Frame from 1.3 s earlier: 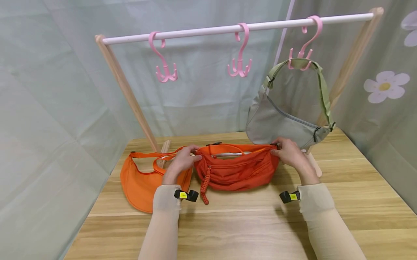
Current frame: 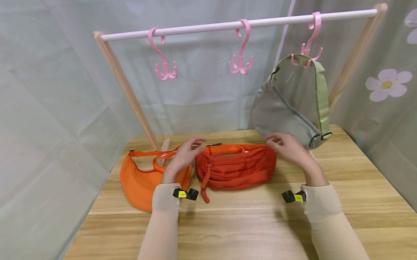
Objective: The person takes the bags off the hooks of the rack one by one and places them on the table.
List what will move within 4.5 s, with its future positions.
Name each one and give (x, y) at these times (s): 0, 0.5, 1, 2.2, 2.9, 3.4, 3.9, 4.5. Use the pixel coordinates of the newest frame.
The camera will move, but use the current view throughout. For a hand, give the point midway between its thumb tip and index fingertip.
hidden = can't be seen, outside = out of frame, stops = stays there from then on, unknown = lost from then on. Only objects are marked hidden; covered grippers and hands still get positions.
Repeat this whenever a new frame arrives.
left hand: (198, 143) (201, 138) (201, 135) (203, 133) (210, 135) (223, 137) (233, 130) (233, 122)
right hand: (260, 142) (260, 136) (263, 134) (281, 125) (288, 124) (298, 117) (314, 85) (336, 27)

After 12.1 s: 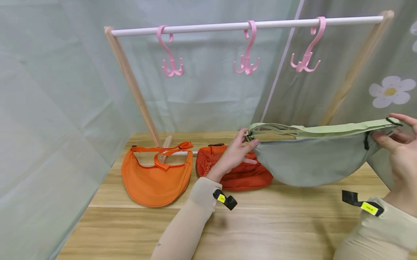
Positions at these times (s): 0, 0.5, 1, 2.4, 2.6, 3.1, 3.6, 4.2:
grey-green shoulder bag: (314, 159) (325, 159) (328, 163) (327, 171) (326, 171) (320, 171) stops
left hand: (250, 135) (263, 140) (265, 147) (286, 173) (287, 176) stops
right hand: (377, 122) (385, 134) (381, 133) (367, 139) (363, 140) (349, 145) (341, 143) unknown

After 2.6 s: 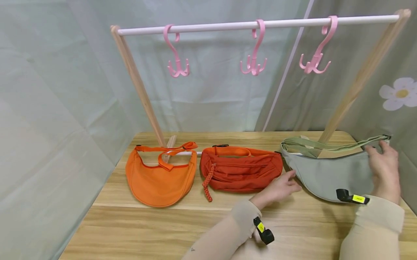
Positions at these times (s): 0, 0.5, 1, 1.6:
right hand: (374, 144) (358, 148) (350, 146) unknown

